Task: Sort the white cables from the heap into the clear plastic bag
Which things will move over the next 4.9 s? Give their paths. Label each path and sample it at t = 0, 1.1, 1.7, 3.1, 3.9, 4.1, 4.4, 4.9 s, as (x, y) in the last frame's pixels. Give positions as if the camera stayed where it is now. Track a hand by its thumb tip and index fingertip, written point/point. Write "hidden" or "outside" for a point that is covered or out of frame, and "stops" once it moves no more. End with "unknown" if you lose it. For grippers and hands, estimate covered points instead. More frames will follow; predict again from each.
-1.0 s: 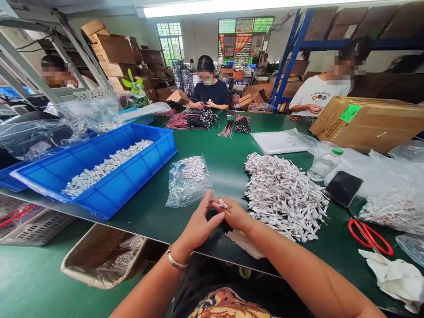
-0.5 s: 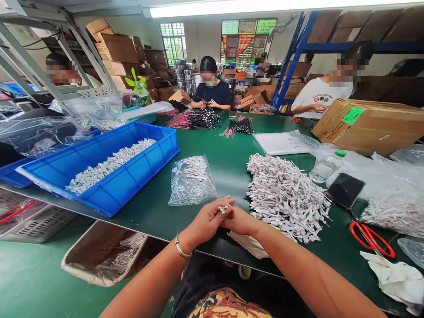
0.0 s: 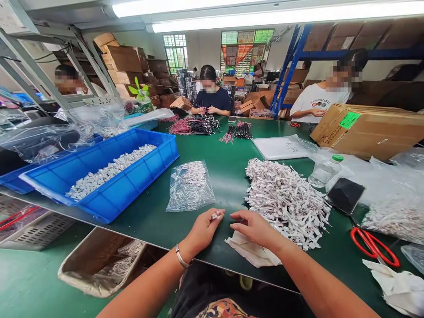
bunch of short white cables: (215, 216) (247, 200) stops
left hand: (222, 215)/(227, 213) (254, 194)/(259, 195) (244, 189)/(248, 190) (243, 188)/(248, 190) (247, 192)/(255, 194) (246, 191)/(253, 191) stops
right hand: (232, 225)/(229, 217) (250, 202)/(246, 211) (253, 200)/(252, 210) (250, 203)/(248, 212) (247, 206)/(249, 213) (250, 204)/(248, 209) (250, 203)/(248, 210) (248, 204)/(248, 214)

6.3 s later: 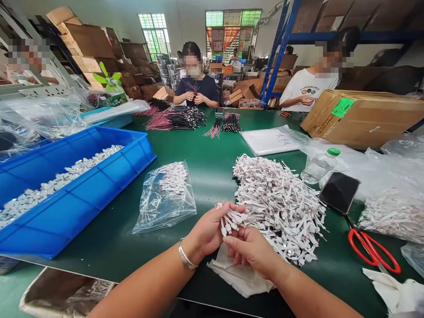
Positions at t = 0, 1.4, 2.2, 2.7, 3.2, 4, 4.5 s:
bunch of short white cables: (230, 219) (228, 214) (243, 237) (243, 242) (245, 241) (245, 241) (241, 221)
left hand: (229, 204)/(235, 209) (227, 202)/(233, 203) (249, 245)/(262, 220) (259, 277)/(258, 212) (241, 241)/(261, 221) (236, 242)/(257, 210) (243, 233)/(234, 193)
right hand: (225, 237)/(228, 248) (242, 215)/(239, 228) (254, 212)/(228, 228) (235, 234)/(228, 236) (238, 231)/(233, 234) (237, 235)/(230, 231) (238, 224)/(235, 230)

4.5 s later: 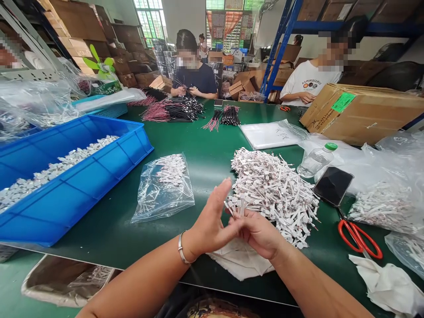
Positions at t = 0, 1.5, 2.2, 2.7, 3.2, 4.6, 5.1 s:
bunch of short white cables: (237, 210) (238, 203) (236, 205) (236, 205) (229, 209) (230, 212) (229, 216)
left hand: (239, 221)/(231, 183) (233, 204)/(231, 191) (235, 202)/(236, 209) (238, 213)/(237, 208) (221, 190)/(231, 198) (234, 206)/(234, 197) (234, 204)/(234, 199)
right hand: (234, 213)/(231, 218) (234, 208)/(236, 221) (235, 210)/(232, 219) (236, 210)/(233, 216) (230, 215)/(232, 227) (230, 213)/(226, 219) (227, 218)/(227, 229)

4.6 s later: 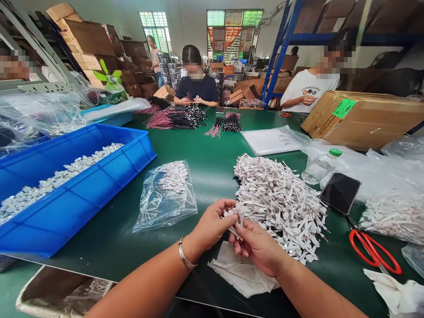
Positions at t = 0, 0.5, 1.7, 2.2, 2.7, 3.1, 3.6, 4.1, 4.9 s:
bunch of short white cables: (235, 221) (234, 226) (240, 218) (237, 217) (235, 218) (235, 218) (239, 214) (243, 213) (246, 211)
left hand: (239, 215)/(239, 206) (239, 213)/(239, 208) (237, 206)/(235, 205) (235, 207)/(233, 210) (231, 203)/(233, 207) (229, 201)/(232, 205) (231, 201)/(234, 204) (238, 214)/(234, 200) (240, 217)/(230, 190)
right hand: (235, 223)/(231, 229) (232, 228)/(232, 240) (241, 215)/(237, 222) (238, 218)/(237, 228) (237, 218)/(237, 230) (236, 219)/(237, 230) (242, 214)/(240, 220) (244, 212)/(241, 220) (246, 211)/(243, 220)

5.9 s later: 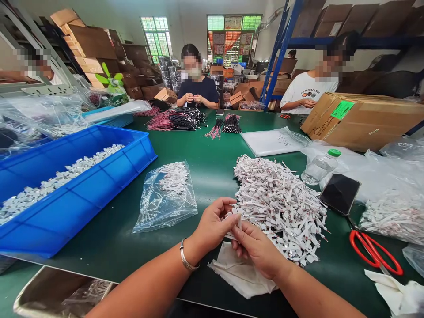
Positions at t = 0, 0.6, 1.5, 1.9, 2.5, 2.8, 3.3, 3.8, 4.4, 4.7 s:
bunch of short white cables: (236, 221) (233, 230) (222, 266) (235, 259) (237, 227) (243, 236) (250, 229) (251, 227) stops
left hand: (239, 215)/(236, 204) (224, 192)/(240, 224) (226, 268)/(227, 271) (244, 253)/(249, 264) (247, 232)/(247, 241) (255, 257)/(257, 262) (245, 224)/(248, 236) (250, 227)/(250, 233) (250, 224)/(247, 229) (253, 235)/(250, 238)
right hand: (233, 225)/(231, 237) (242, 231)/(229, 219) (225, 258)/(214, 238) (238, 244)/(226, 229) (244, 224)/(234, 232) (240, 223)/(228, 221) (254, 211)/(242, 214) (254, 209)/(243, 210) stops

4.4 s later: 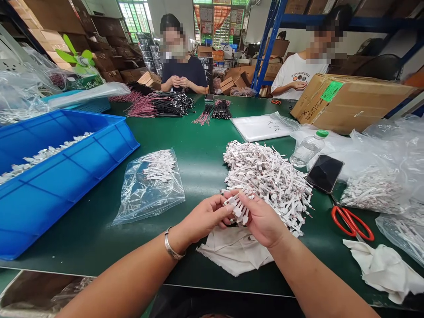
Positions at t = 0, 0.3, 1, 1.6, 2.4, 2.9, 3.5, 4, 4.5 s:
bunch of short white cables: (238, 208) (236, 207) (237, 208) (238, 210) (237, 208) (237, 209) (236, 210) (225, 220) (171, 249)
left hand: (236, 207)/(234, 212) (239, 218)/(236, 221) (243, 226)/(242, 231) (234, 204)/(233, 213) (235, 207)/(235, 214) (241, 217)/(241, 219) (244, 231)/(238, 238) unknown
right hand: (242, 192)/(231, 193) (240, 193)/(228, 194) (240, 193)/(230, 194) (239, 193)/(229, 195) (241, 192)/(231, 193) (240, 194)/(230, 193) (241, 192)/(231, 195) (222, 203)/(221, 202) (169, 254)/(162, 256)

